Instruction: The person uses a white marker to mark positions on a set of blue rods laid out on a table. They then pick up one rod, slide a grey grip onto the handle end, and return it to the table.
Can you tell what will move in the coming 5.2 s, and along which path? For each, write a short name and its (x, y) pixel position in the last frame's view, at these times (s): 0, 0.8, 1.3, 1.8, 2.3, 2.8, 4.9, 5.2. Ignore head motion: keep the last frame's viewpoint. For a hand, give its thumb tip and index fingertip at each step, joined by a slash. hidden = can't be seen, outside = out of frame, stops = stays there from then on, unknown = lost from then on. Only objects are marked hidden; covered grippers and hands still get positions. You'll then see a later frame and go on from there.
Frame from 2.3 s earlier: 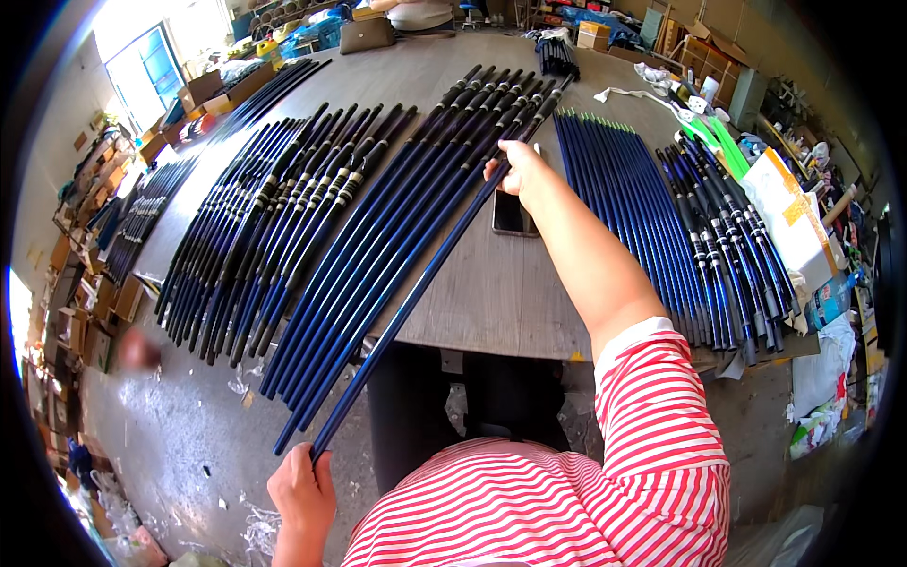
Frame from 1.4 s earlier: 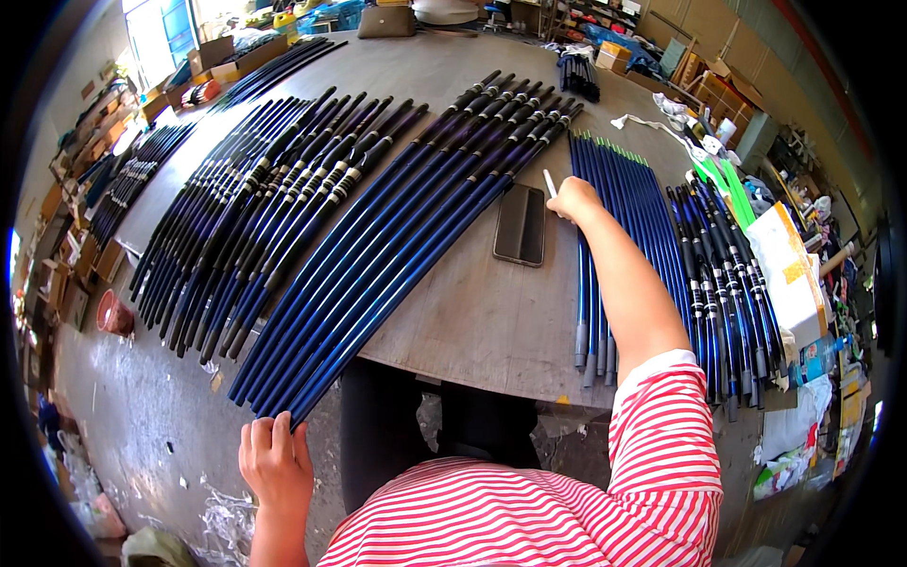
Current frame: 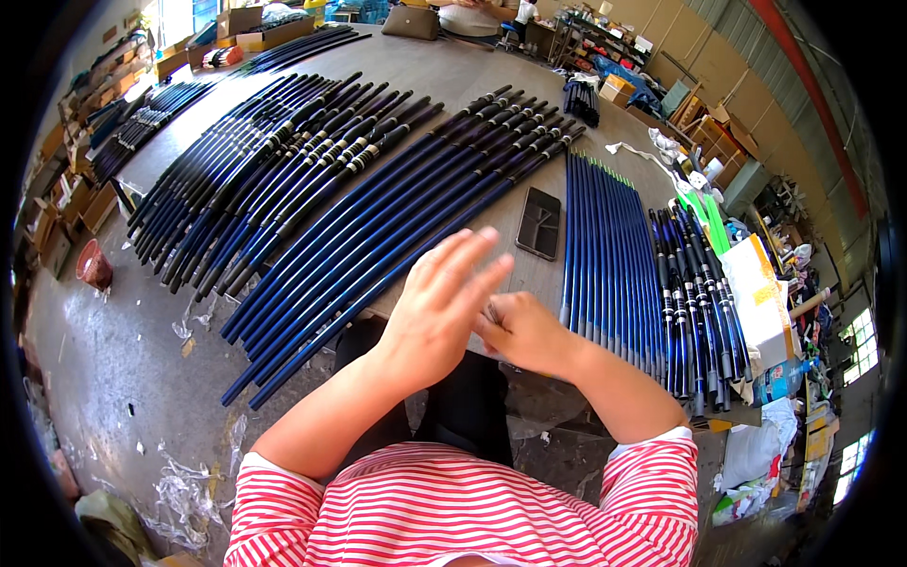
white marker pen: (490, 312) (595, 127) (439, 107) (439, 128) (434, 133) (433, 134) (436, 157) (435, 157)
small white marker cap: (510, 247) (482, 322) (461, 298) (459, 296) (457, 296) (447, 319) (399, 142) (400, 143)
left hand: (471, 308)/(496, 266) (478, 332)/(467, 325) (463, 308)/(442, 304) (458, 302)/(441, 301) (457, 298)/(439, 301) (458, 317)/(433, 302) (401, 166)/(395, 156) (403, 170)/(394, 156)
right hand: (470, 320)/(485, 326) (585, 144)/(588, 113) (419, 104)/(428, 83) (414, 132)/(420, 135) (414, 137)/(420, 145) (413, 136)/(419, 145) (429, 158)/(431, 154) (430, 158)/(431, 154)

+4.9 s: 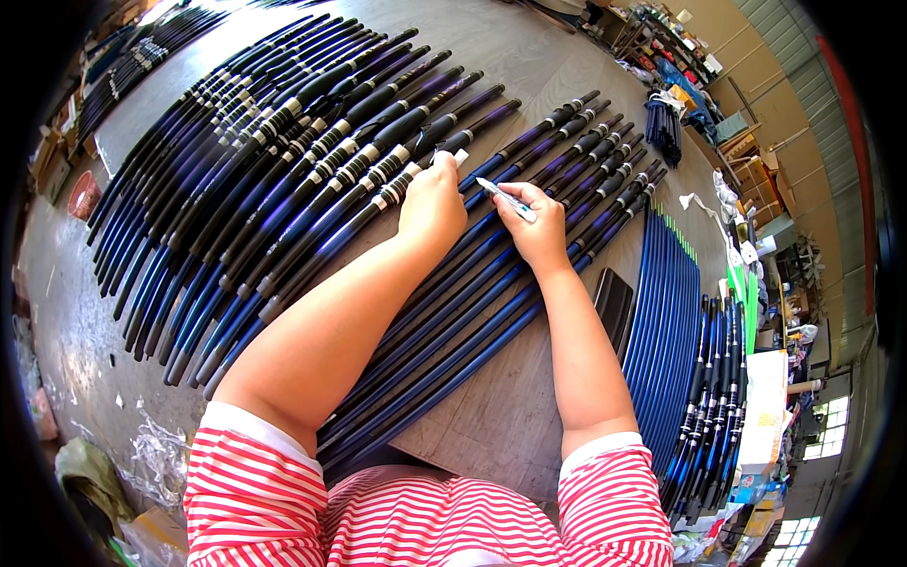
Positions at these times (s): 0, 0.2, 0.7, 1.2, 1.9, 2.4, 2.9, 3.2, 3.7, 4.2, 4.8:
white marker pen: (507, 200) (507, 200) (526, 196) (525, 198) (551, 200) (548, 197) (558, 195) (550, 205) (548, 207) (557, 204) (563, 212)
small white marker cap: (459, 157) (459, 157) (458, 155) (460, 156) (467, 160) (470, 162) (468, 162) (469, 162) (469, 162) (469, 161) (476, 166)
left hand: (455, 192)/(448, 177) (455, 197)/(447, 175) (473, 197)/(449, 177) (475, 203)/(450, 177) (492, 219)/(458, 175) stops
right hand: (498, 198)/(501, 188) (499, 198)/(501, 189) (514, 193)/(519, 187) (509, 195)/(516, 191) (542, 188)/(542, 197) (539, 188)/(541, 198) (550, 183)/(549, 181) (540, 191)/(540, 203) (540, 194)/(540, 205) (548, 190)/(545, 197) (546, 196)/(549, 211)

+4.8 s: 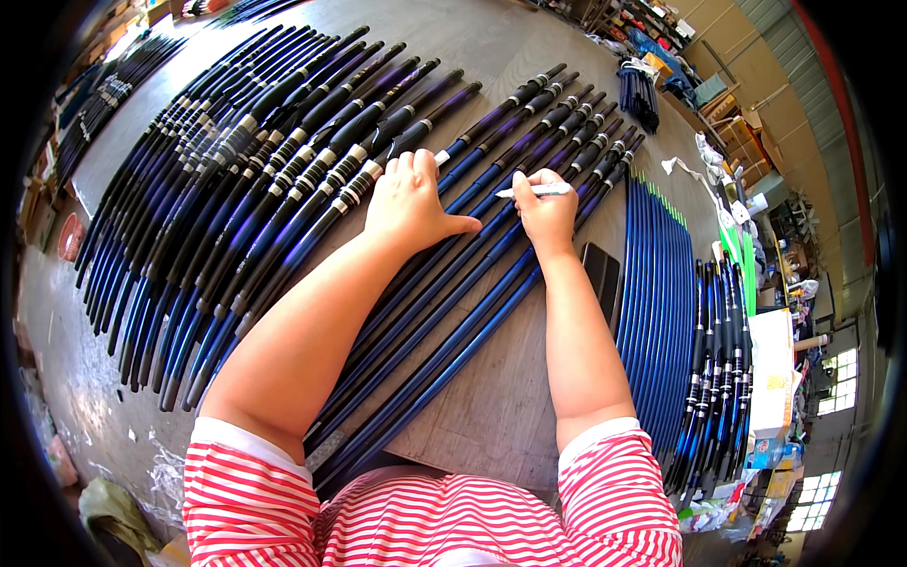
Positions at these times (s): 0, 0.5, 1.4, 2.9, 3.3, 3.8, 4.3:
small white marker cap: (436, 154) (442, 158) (440, 159) (440, 159) (450, 166) stops

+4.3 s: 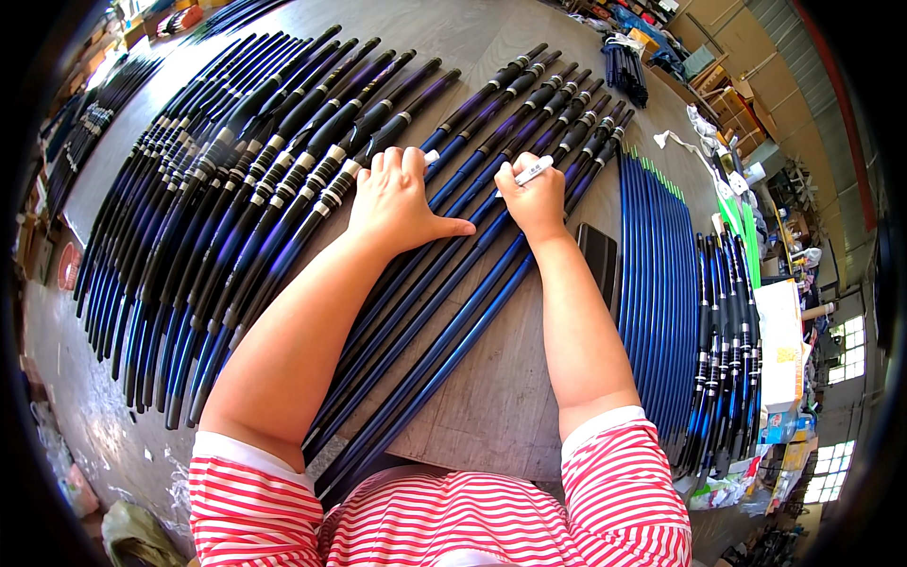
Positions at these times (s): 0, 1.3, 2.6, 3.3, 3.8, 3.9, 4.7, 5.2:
white marker pen: (526, 174) (557, 187) (462, 136) (461, 136) (461, 135) (460, 135) (457, 143) (455, 145)
small white marker cap: (431, 157) (510, 244) hidden hidden hidden hidden (451, 213) (453, 212)
left hand: (464, 229)/(418, 168) (498, 273)/(493, 240) (422, 221)/(419, 218) (436, 219)/(417, 216) (437, 221)/(416, 216) (436, 221)/(416, 216) (439, 212)/(418, 201) (438, 211)/(419, 202)
right hand: (503, 164)/(519, 182) (527, 178)/(529, 180) (433, 133)/(450, 147) (433, 135)/(451, 147) (433, 135)/(452, 146) (433, 135)/(452, 147) (428, 134)/(433, 144) (428, 136)/(435, 149)

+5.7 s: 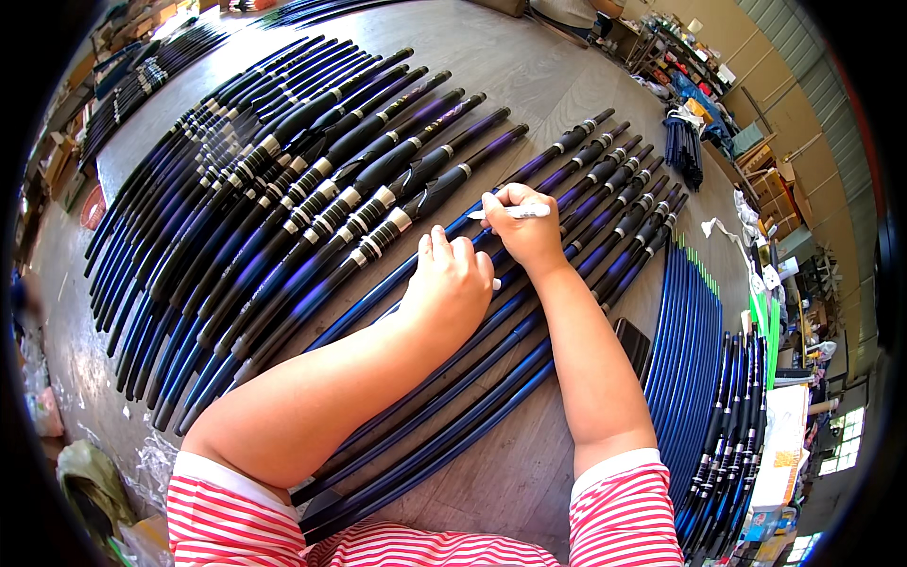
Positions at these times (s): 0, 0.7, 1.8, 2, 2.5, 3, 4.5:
white marker pen: (512, 213) (609, 176) (565, 354) (569, 355) (563, 363) (560, 362) (635, 322)
small white marker cap: (496, 283) (491, 282) (528, 415) (532, 419) hidden hidden hidden
left hand: (482, 280)/(462, 266) (469, 273)/(461, 262) (514, 408)/(496, 394) (515, 407)/(495, 396) stops
right hand: (485, 197)/(490, 211) (592, 145)/(584, 161) (543, 345)/(553, 334) (539, 344)/(551, 337) (533, 350)/(546, 344) (533, 349)/(545, 343) (616, 299)/(615, 296)

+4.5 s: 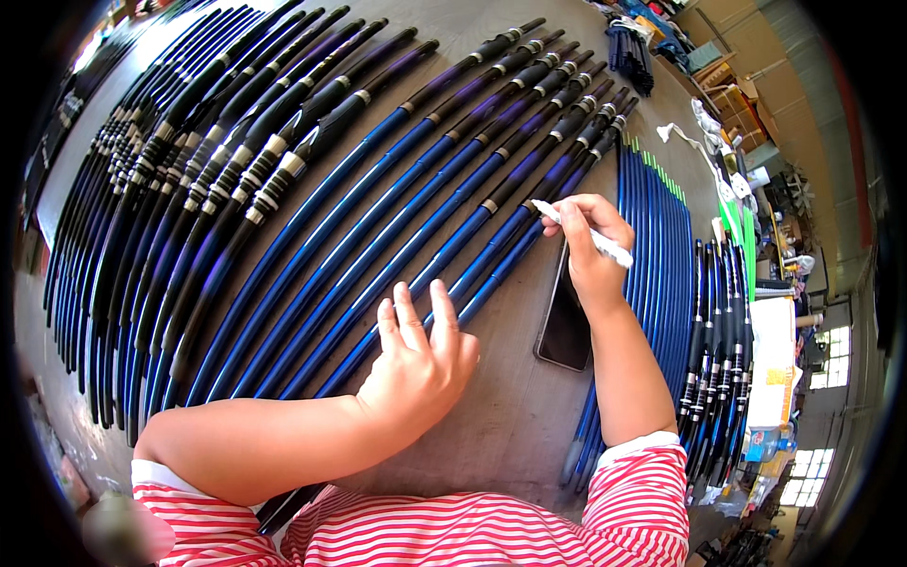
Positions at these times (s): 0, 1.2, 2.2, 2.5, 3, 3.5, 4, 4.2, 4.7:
white marker pen: (584, 232) (549, 265) (546, 270) (554, 266) (550, 262) (543, 246) stops
right hand: (556, 208)/(556, 206) (519, 241)/(528, 249) (514, 250)/(528, 251) (518, 250)/(531, 250) (511, 245)/(520, 243) (496, 225)/(516, 243) stops

